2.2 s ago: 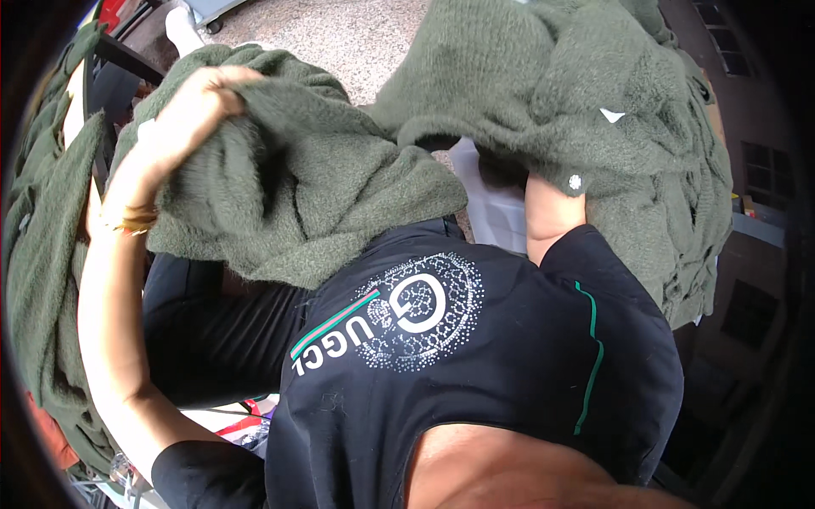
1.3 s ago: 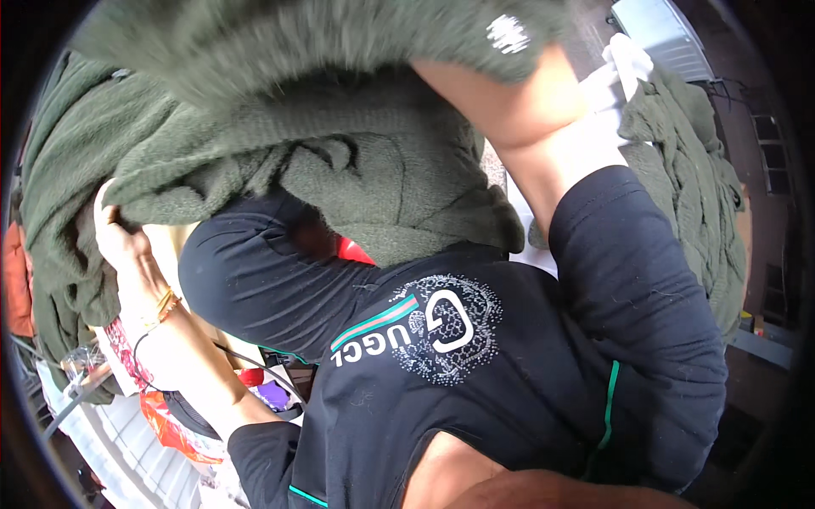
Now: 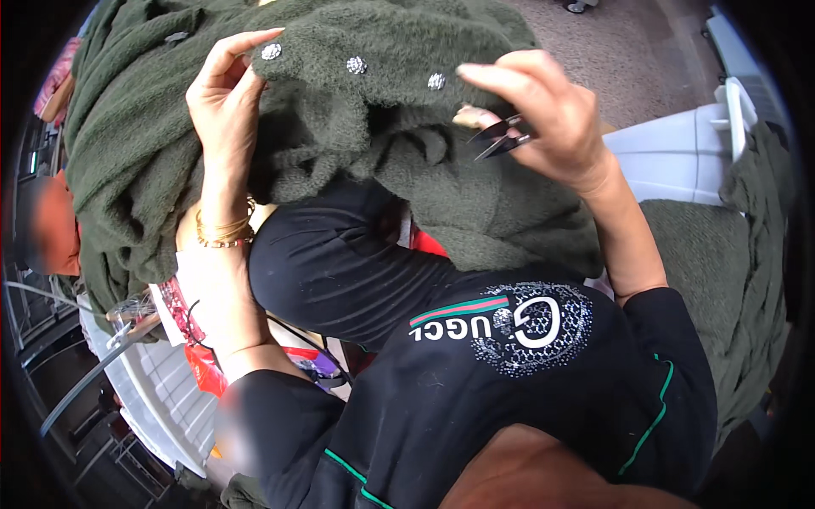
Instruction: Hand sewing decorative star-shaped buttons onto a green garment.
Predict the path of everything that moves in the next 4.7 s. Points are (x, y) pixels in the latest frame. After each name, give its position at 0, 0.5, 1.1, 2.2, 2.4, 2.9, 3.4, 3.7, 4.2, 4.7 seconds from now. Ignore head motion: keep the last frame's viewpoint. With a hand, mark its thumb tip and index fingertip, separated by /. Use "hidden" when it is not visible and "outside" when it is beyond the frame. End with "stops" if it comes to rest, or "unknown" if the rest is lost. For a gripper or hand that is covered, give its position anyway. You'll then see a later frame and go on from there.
green fuzzy cardigan with jeweled buttons: (357, 83) (342, 79) (341, 82) (460, 79) (458, 75) (450, 76) (473, 84) (467, 90) (465, 99) (455, 98)
black thread snips: (502, 136) (514, 95) (628, 113) (601, 90) (597, 88) (591, 93) (579, 106) (570, 108) (564, 108) (598, 91)
left hand: (271, 58)/(276, 31) (247, 68)/(248, 36) (225, 83)/(223, 54) (446, 76)/(455, 40) (432, 68)/(439, 42) (418, 53)/(420, 54) (462, 67)/(463, 47) (488, 111)/(497, 80) (484, 100)/(500, 84) (430, 89)/(448, 50)
right hand: (477, 120)/(471, 75) (499, 97)/(495, 53) (585, 105)/(587, 93) (566, 90)/(562, 72) (563, 90)/(559, 76) (555, 94)/(552, 92) (546, 115)/(542, 99) (542, 126)/(529, 100) (530, 120)/(521, 100) (559, 92)/(554, 86)

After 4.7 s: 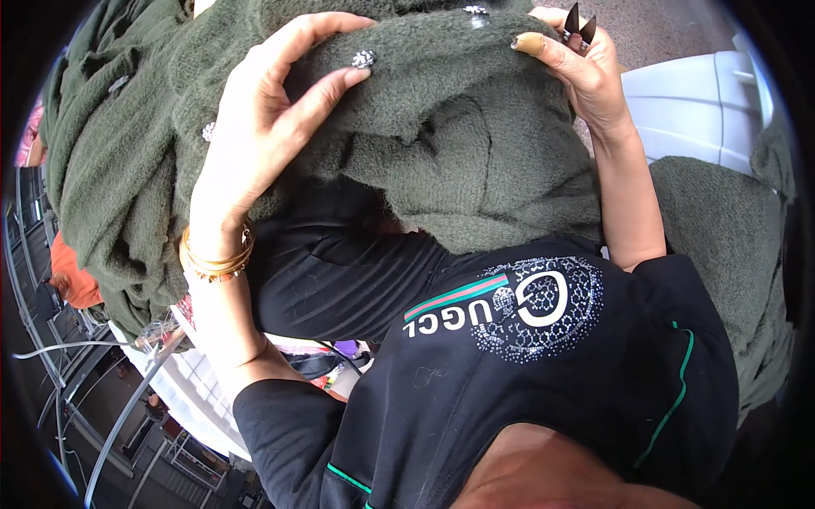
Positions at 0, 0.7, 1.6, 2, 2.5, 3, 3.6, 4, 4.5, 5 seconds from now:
green fuzzy cardigan with jeweled buttons: (388, 76) (315, 116) (310, 140) (344, 112) (329, 103) (313, 101) (286, 124) (273, 132) (258, 152) (263, 145)
black thread snips: (578, 31) (585, 26) (580, 22) (618, 20) (620, 13) (553, 11) (352, 42) (313, 57) (284, 69) (295, 71)
left hand: (354, 75)/(363, 23) (271, 150)/(274, 41) (221, 212)/(226, 194) (295, 136)/(321, 96) (283, 102)/(296, 86) (269, 89)/(282, 75) (245, 78)/(260, 64) (235, 72)/(249, 61) (224, 80)/(236, 59) (220, 80)/(235, 67)
right hand: (525, 39)/(519, 32) (541, 30)/(527, 10) (543, 25)/(527, 7) (585, 19)/(572, 2) (581, 6)/outside (513, 27)/outside (359, 57)/(336, 32) (317, 77)/(298, 58) (302, 82)/(276, 61) (316, 84)/(290, 62)

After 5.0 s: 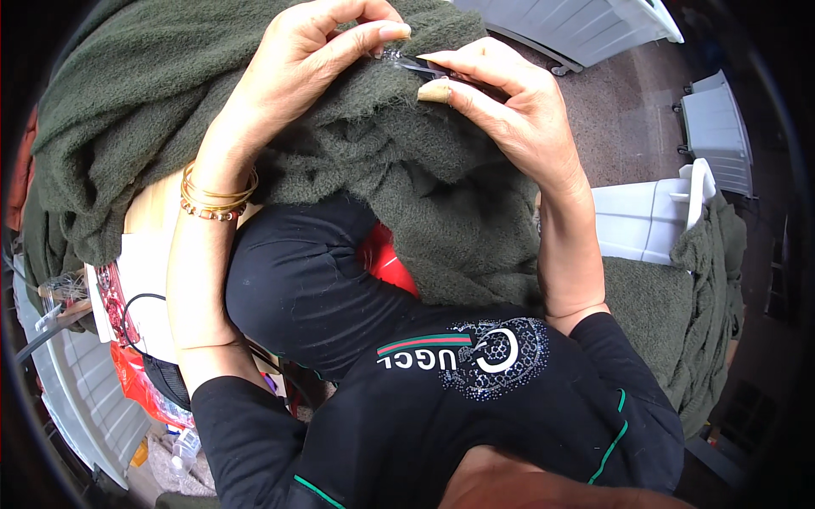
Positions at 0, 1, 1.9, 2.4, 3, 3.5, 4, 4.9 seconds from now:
green fuzzy cardigan with jeweled buttons: (363, 108) (342, 136) (383, 127) (391, 57) (572, 69) hidden hidden hidden
green fuzzy cardigan with jeweled buttons: hidden hidden hidden hidden (413, 133) (413, 133) (413, 133) (430, 88)
black thread snips: (436, 71) (479, 113) (521, 94) hidden hidden (656, 150) (518, 171) hidden
left hand: (389, 31)/(397, 34) (390, 14)/(404, 35) (346, 108)/(367, 79) (353, 93)/(356, 50) outside unknown
right hand: (445, 91)/(434, 63) (425, 120)/(419, 108) (488, 98)/(482, 90) (664, 113)/(645, 80) (700, 170)/(701, 145) (654, 134)/(645, 109) (492, 180)/(494, 146) unknown

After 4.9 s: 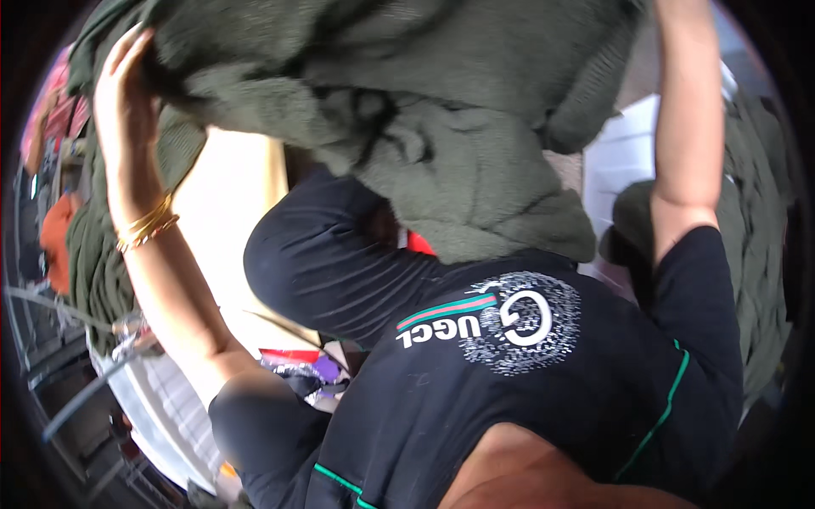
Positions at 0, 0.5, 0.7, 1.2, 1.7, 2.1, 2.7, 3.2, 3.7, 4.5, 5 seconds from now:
green fuzzy cardigan with jeweled buttons: (382, 64) (425, 55) (452, 51) (384, 91) (352, 91) (338, 146) (391, 138) (367, 114) (377, 97) (312, 93) (379, 163)
black thread snips: hidden hidden hidden hidden (495, 78) (419, 224) (494, 79) (416, 167) (495, 65) (473, 153) (451, 225)
left hand: (141, 54)/(147, 31) (446, 18)/outside (420, 4)/(422, 10) (164, 123)/(175, 108) (161, 110)/(170, 97) (140, 135)/(149, 123) (338, 26)/(317, 14) (370, 39)/(335, 24) outside unknown

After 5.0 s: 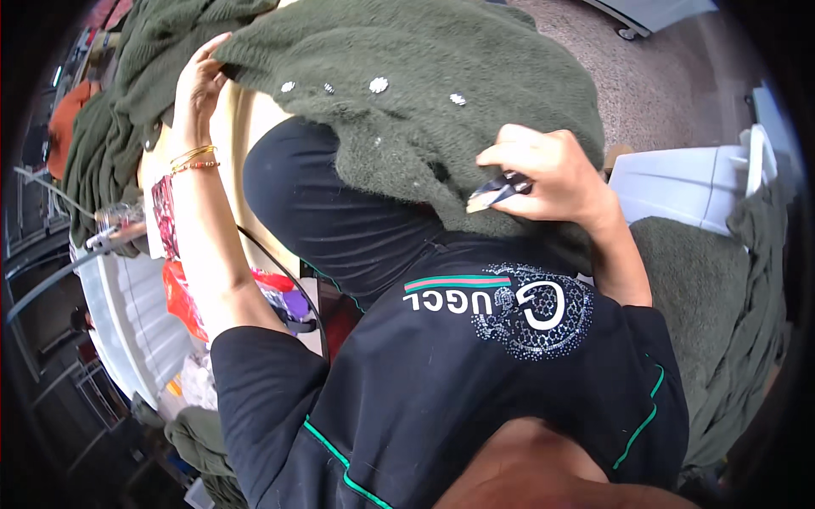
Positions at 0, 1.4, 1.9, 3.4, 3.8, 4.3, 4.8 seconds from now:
green fuzzy cardigan with jeweled buttons: (427, 108) (427, 117) (426, 126) (442, 125) (433, 112) (428, 119) (430, 120)
black thread snips: (500, 190) (623, 125) (609, 119) (560, 70) (451, 28) (418, 27) (427, 38)
left hand: (217, 60)/(224, 37) (204, 77)/(209, 49) (276, 74)/(289, 59) (342, 78)/(330, 78) (359, 15)/(364, 18) (368, 16)/(370, 27) (373, 23)/(372, 32)
right hand: (493, 197)/(490, 161) (594, 122)/(593, 112) (578, 121)/(578, 113) (519, 88)/(518, 29) (451, 47)/(448, 7) (421, 38)/(409, 12) (422, 42)/(416, 20)

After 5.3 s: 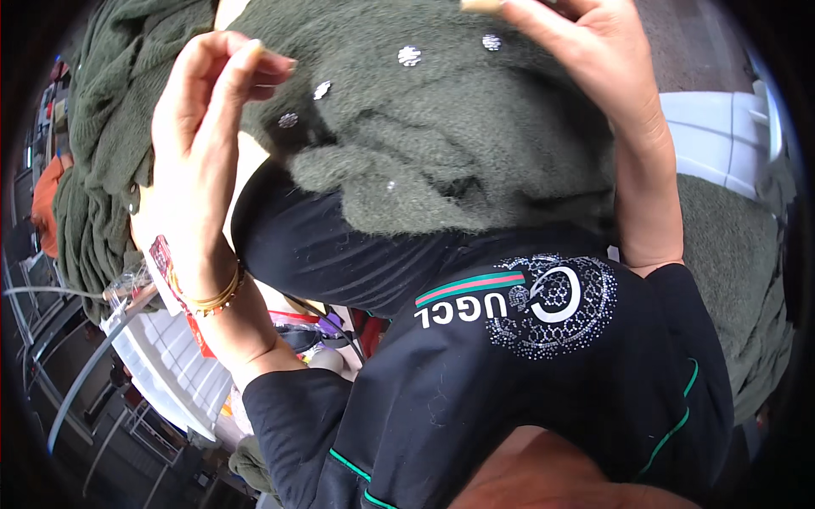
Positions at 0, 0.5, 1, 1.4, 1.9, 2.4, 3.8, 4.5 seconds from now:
green fuzzy cardigan with jeweled buttons: (439, 115) (439, 115) (436, 134) (432, 137) (432, 140) (434, 123) (414, 114) (411, 109)
black thread snips: (508, 34) (600, 33) (510, 50) (489, 59) (486, 64) (493, 52) (412, 14) (411, 3)
left hand: (248, 51)/(262, 50) (345, 41)/(382, 15) (378, 97)/(400, 69) (382, 86)/(400, 60) (386, 101)/(399, 74) (377, 60)/(381, 54) (350, 22)/(354, 28) (338, 13)/(342, 9)
right hand: (494, 3)/outside (565, 22)/outside (494, 69)/(485, 35) (478, 84)/(471, 49) (471, 85)/(465, 53) (476, 69)/(464, 35) (436, 40)/(404, 5) (414, 12)/(390, 4)

